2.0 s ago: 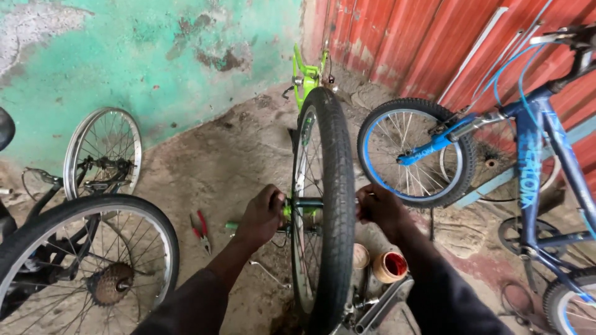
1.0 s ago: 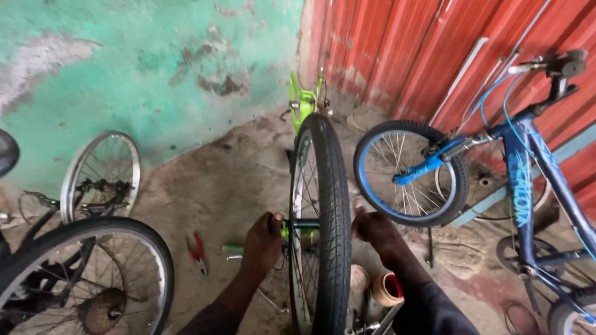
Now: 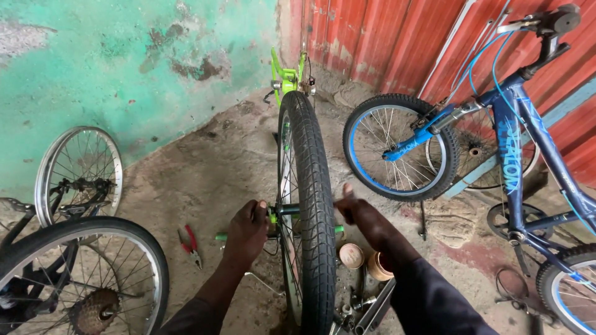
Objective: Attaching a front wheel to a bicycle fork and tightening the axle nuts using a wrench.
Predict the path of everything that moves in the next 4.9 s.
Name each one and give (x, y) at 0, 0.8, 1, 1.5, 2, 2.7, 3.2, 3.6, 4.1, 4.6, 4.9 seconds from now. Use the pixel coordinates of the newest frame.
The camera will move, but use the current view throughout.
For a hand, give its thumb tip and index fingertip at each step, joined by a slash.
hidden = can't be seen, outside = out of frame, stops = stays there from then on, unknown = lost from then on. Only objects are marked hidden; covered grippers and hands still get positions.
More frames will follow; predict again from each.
quick-release skewer with silver lever: hidden hidden (346, 210) (345, 214) (345, 218) (343, 209) (342, 202) (339, 209) (342, 207) (384, 193) (373, 177)
left hand: (263, 204)/(265, 220) (258, 205)/(264, 217) (259, 206)/(265, 217) (260, 205)/(264, 214) (259, 203)/(263, 213) (259, 205)/(263, 215) (258, 205)/(262, 213) (261, 207)/(264, 213) (263, 218)/(264, 220) (244, 199)/(248, 202) (245, 195)/(248, 198)
right hand: (350, 183)/(331, 213) (347, 185)/(340, 225) (368, 172)/(331, 206) (358, 177)/(340, 217) (344, 181)/(327, 204) (353, 178)/(334, 217) (326, 203)/(325, 192) (331, 217)/(319, 209) (335, 211)/(332, 210) (402, 183)/(400, 179) (407, 157)/(394, 154)

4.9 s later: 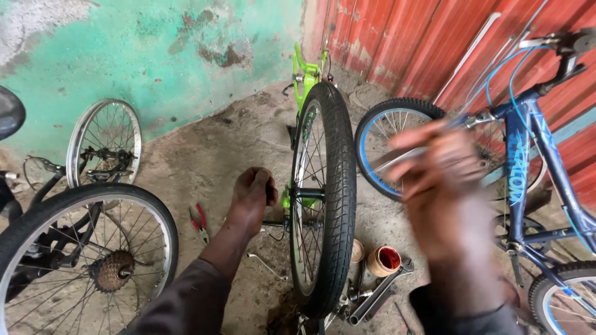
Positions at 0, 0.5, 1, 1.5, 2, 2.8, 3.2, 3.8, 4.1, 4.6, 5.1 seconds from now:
quick-release skewer with silver lever: (402, 158) (250, 202) (257, 191) (250, 196) (262, 230) (262, 251) (263, 249) (262, 253) (251, 256) (235, 200) (256, 192)
small black skewer nut: hidden (240, 193) (226, 187) (207, 174) (257, 179) (263, 183) (263, 186) (261, 185) (272, 195) hidden hidden
left hand: (266, 174)/(269, 177) (239, 183)/(248, 183) (218, 185)/(224, 183) (198, 171)/(210, 170) (246, 174)/(259, 178) (249, 175)/(260, 181) (252, 174)/(261, 183) (245, 177)/(267, 182) (225, 169)/(268, 161) (177, 165)/(197, 166) (198, 165)/(214, 173)
right hand: (437, 141)/(425, 138) (262, 198)/(257, 189) (246, 209)/(244, 217) (245, 219)/(244, 227) (265, 190)/(254, 161) (258, 194)/(268, 190) (263, 198)/(266, 196) (261, 202)/(262, 170) (274, 201)/(278, 187) (424, 130)/(430, 126) (416, 153)/(417, 152)

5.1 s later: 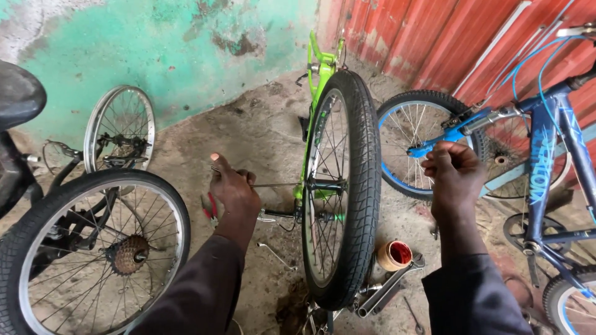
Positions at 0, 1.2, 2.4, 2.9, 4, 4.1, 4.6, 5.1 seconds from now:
quick-release skewer with silver lever: (268, 185) (269, 187) (291, 185) (285, 186) (297, 187) stops
left hand: (211, 157)/(226, 165) (211, 166)/(225, 176) (262, 165)/(282, 173) (272, 177)/(257, 179) (318, 204)/(292, 176) (314, 203)/(290, 174) stops
right hand: (437, 150)/(438, 148) (381, 165)/(380, 162) (355, 189)/(359, 192) (363, 190)/(364, 189) (358, 191)/(350, 190) (358, 191)/(349, 190) (360, 187)/(351, 186) (351, 193)/(350, 184)

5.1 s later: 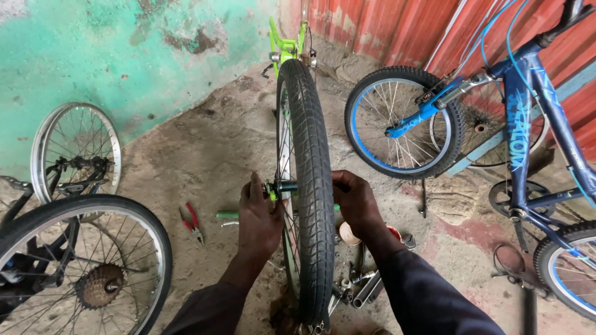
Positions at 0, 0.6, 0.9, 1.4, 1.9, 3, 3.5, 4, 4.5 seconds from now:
right hand: (322, 187)/(320, 178) (322, 186)/(322, 183) (326, 181)/(324, 193) (324, 184)/(321, 197) (329, 181)/(319, 186) (323, 186)/(320, 181) (327, 180)/(325, 191) (323, 184)/(325, 208) (335, 187)/(332, 191)

